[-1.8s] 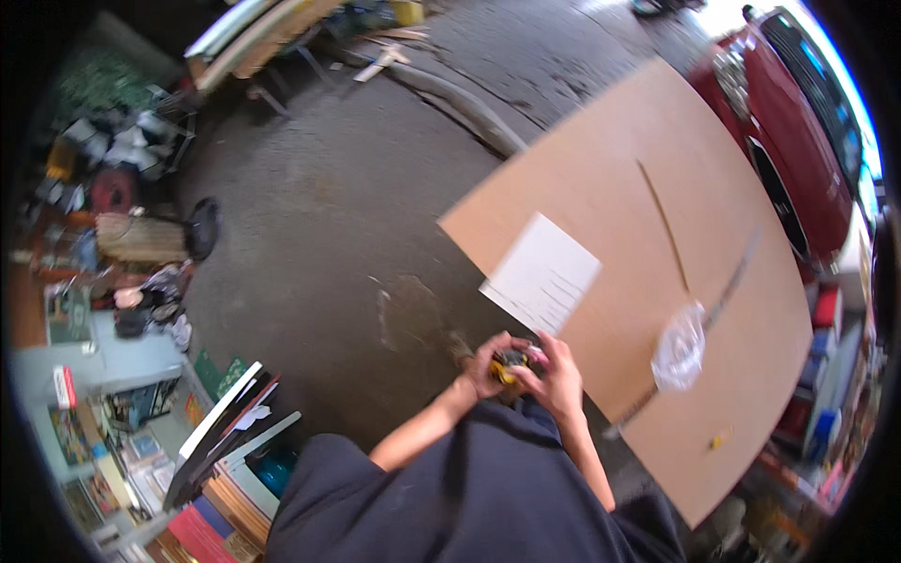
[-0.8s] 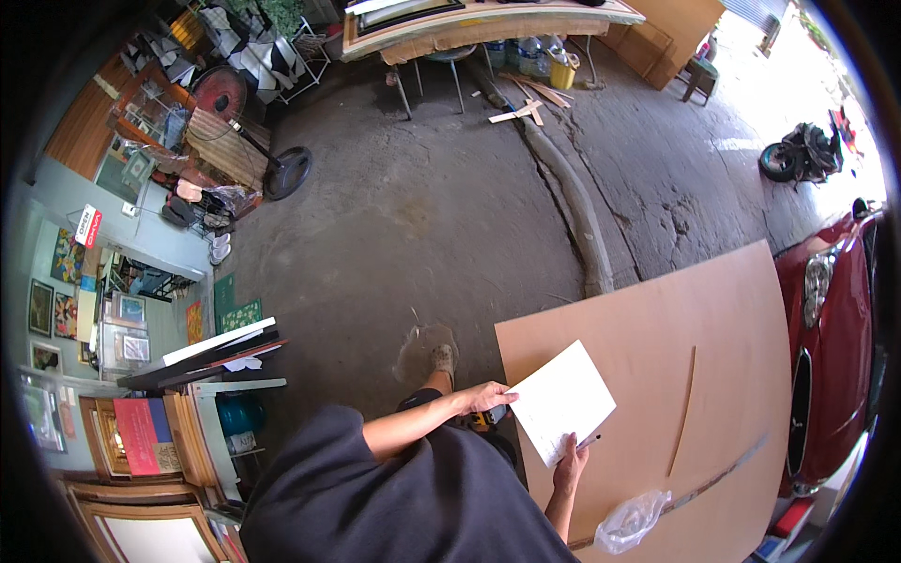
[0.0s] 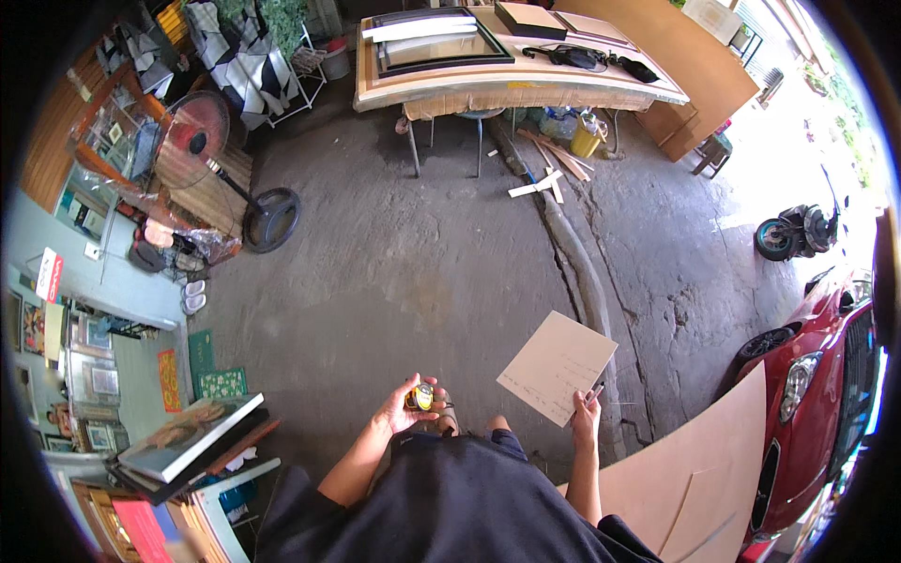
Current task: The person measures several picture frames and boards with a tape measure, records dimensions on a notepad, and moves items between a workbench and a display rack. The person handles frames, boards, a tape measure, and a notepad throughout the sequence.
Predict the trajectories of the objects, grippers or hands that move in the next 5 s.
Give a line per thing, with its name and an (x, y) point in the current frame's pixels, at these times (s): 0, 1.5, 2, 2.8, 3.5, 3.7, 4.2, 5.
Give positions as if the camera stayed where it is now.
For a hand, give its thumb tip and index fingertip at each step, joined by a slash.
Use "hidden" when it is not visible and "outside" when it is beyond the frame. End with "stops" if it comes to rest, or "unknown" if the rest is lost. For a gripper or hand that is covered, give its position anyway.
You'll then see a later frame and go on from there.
yellow and black tape measure: (421, 397) (450, 101) (501, 84) (518, 66) (521, 36) (516, 38) (515, 51) (517, 63)
white sheet with handwritten notes: (558, 367) (546, 79) (536, 56) stops
marker pen: (594, 391) (578, 78) (558, 68) (519, 60) (536, 57) (533, 62) (519, 64) (514, 65)
left hand: (414, 375)/(433, 382) (435, 91)/(456, 97) (484, 76)/(503, 82) (517, 72)/(513, 72) (393, 78)/(388, 83) (390, 76)/(385, 75) (383, 77)/(380, 78) (379, 77)/(376, 78)
right hand: (577, 394)/(578, 388) (570, 77)/(571, 82) (557, 70)/(552, 64) (515, 62)/(513, 57) (536, 58)/(536, 59) (533, 62)/(534, 63) (521, 64)/(525, 64) (517, 64)/(521, 64)

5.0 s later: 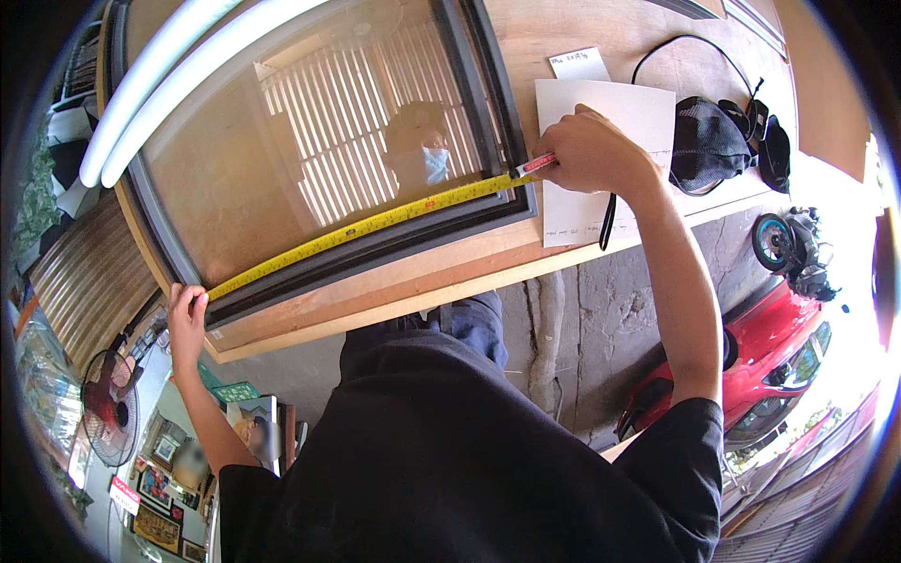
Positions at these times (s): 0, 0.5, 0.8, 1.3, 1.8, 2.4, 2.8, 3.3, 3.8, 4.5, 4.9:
yellow and black tape measure: (545, 169) (538, 174) (560, 196) (591, 364) (516, 308) (508, 289) (504, 289) (505, 292) (510, 294) (510, 296) (462, 326)
marker pen: (535, 165) (523, 164) (550, 188) (595, 357) (527, 290) (519, 264) (511, 260) (507, 255) (508, 253) (521, 283) (439, 351)
pair of white paper rolls: (197, 49) (197, 49) (197, 49) (197, 49) (214, 39) (185, 80) stops
right hand: (543, 171)/(554, 168) (537, 178)/(558, 170) (555, 193)/(567, 187) (579, 353)/(580, 355) (514, 285)/(517, 295) (507, 257)/(509, 270) (497, 258)/(497, 270) (488, 263)/(490, 273) (491, 258)/(489, 272) (499, 271)/(523, 235) (458, 318)/(464, 263)

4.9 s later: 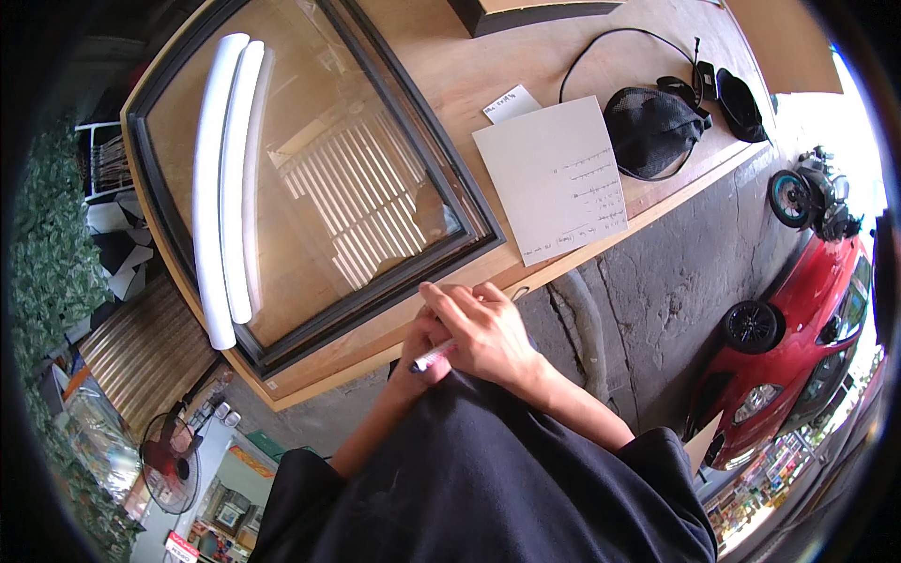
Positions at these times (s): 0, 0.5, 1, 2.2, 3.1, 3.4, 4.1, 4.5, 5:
yellow and black tape measure: (453, 335) (332, 238) (323, 253) stops
white sheet with handwritten notes: (553, 179) (564, 179) (585, 210) (591, 245) stops
marker pen: (435, 355) (637, 187) (650, 219) (583, 225) (580, 228) (583, 229) (587, 229) (590, 229) (594, 226)
left hand: (419, 303)/(451, 282) (364, 237)/(325, 221) (432, 287)/(405, 270) (558, 271)/(548, 259) unknown
right hand: (448, 330)/(439, 285) (614, 188)/(627, 186) (648, 212)/(649, 210) (556, 218)/(553, 217) (555, 221)/(552, 219) (556, 219)/(555, 219) (562, 217)/(558, 216) stops

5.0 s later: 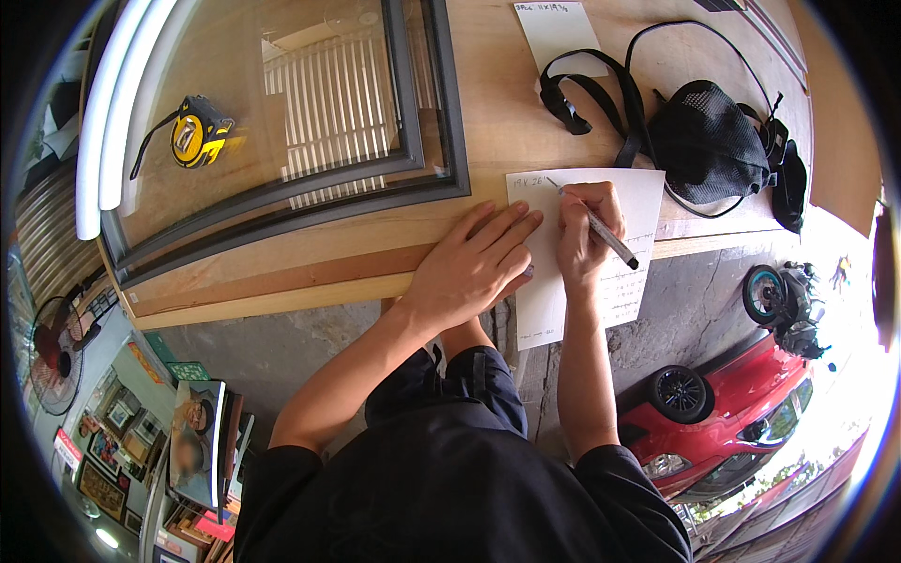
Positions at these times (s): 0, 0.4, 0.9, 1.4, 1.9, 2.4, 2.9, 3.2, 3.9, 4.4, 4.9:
yellow and black tape measure: (198, 134) (198, 134) (198, 134) (198, 134) (198, 134) (222, 108) (311, 250) (316, 252) (668, 241) (624, 186) (606, 173)
white sheet with handwritten notes: (583, 255) (582, 253) (583, 252) (553, 253) (591, 138) stops
marker pen: (602, 231) (603, 232) (624, 215) (663, 297) (712, 222) (533, 284) (310, 267) (372, 212) (656, 206) (622, 180) (605, 170)
left hand: (526, 271)/(512, 256) (525, 271)/(517, 255) (533, 328)/(512, 333) (462, 295)/(440, 323) (390, 248)/(342, 234) (250, 114)/(223, 102) (268, 235)/(316, 214) (336, 265)/(325, 250) (136, 276)/(122, 287) (136, 265)/(132, 267) (131, 266)/(119, 276)
right hand: (572, 197)/(567, 196) (574, 198)/(569, 197) (601, 184)/(592, 179) (668, 269)/(673, 249) (702, 206)/(725, 189) (505, 258)/(516, 212) (245, 292)/(279, 220) (344, 278)/(341, 233) (642, 193)/(650, 190) (608, 179)/(612, 179) (603, 174)/(596, 173)

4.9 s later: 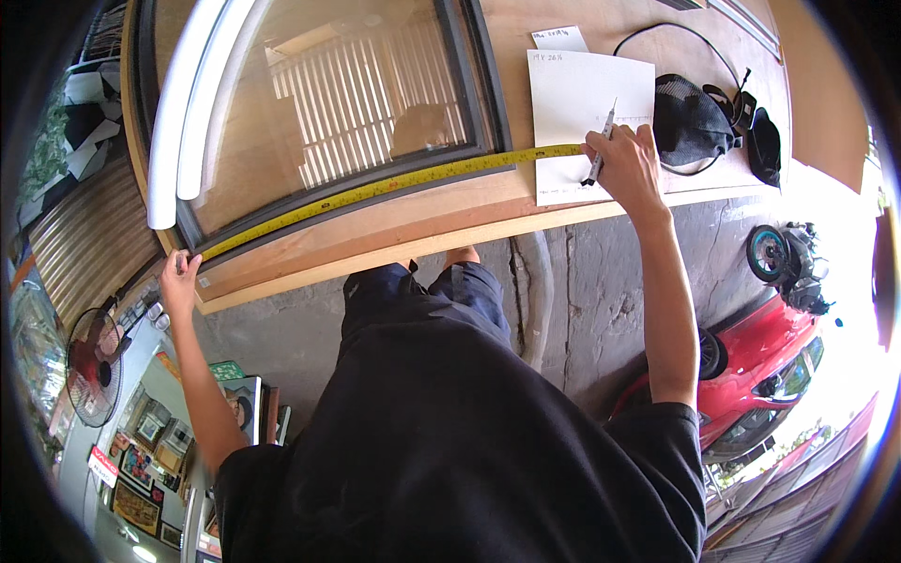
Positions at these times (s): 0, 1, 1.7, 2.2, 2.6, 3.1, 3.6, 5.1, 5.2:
yellow and black tape measure: (601, 149) (681, 376) (531, 338) (526, 325) (527, 318) (514, 307) (513, 308) (512, 304) (520, 297)
marker pen: (601, 146) (656, 320) (532, 326) (526, 320) (528, 313) (522, 310) (521, 311) (526, 312) (534, 306)
right hand: (600, 150)/(595, 149) (637, 321)/(641, 322) (521, 313)/(522, 322) (515, 304)/(517, 316) (515, 299)/(517, 306) (511, 296)/(511, 302) (510, 296)/(510, 305) (522, 287)/(520, 280) (529, 281)/(526, 275)

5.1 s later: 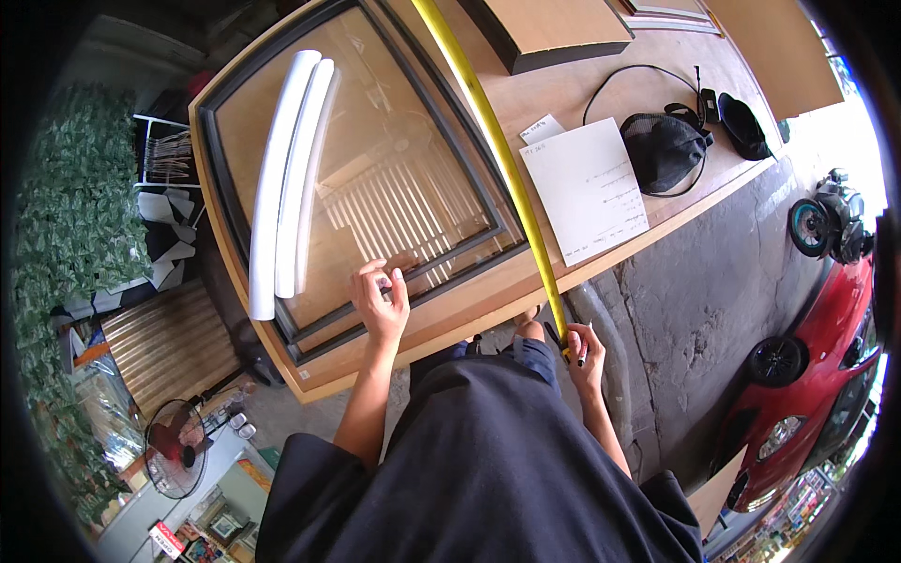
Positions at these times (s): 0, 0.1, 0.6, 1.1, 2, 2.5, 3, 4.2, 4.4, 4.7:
yellow and black tape measure: (570, 349) (575, 341) (590, 328) (496, 292) (477, 296) stops
white sheet with handwritten notes: (586, 190) (586, 190) (586, 190) (586, 190) (593, 229) (603, 237) stops
marker pen: (583, 352) (588, 344) (593, 313) (481, 321) (595, 223) (595, 234) (593, 234) (604, 228) stops
left hand: (396, 269)/(388, 281) (397, 271)/(388, 281) (443, 339)/(435, 341) (500, 346)/(482, 354) (566, 303)/(556, 304) (582, 273)/(573, 269) stops
right hand: (573, 331)/(572, 327) (578, 324)/(576, 321) (571, 329)/(573, 313) (492, 329)/(480, 321) (576, 208)/(570, 194) (578, 234)/(576, 232) (579, 233)/(577, 232) (587, 225)/(585, 225) stops

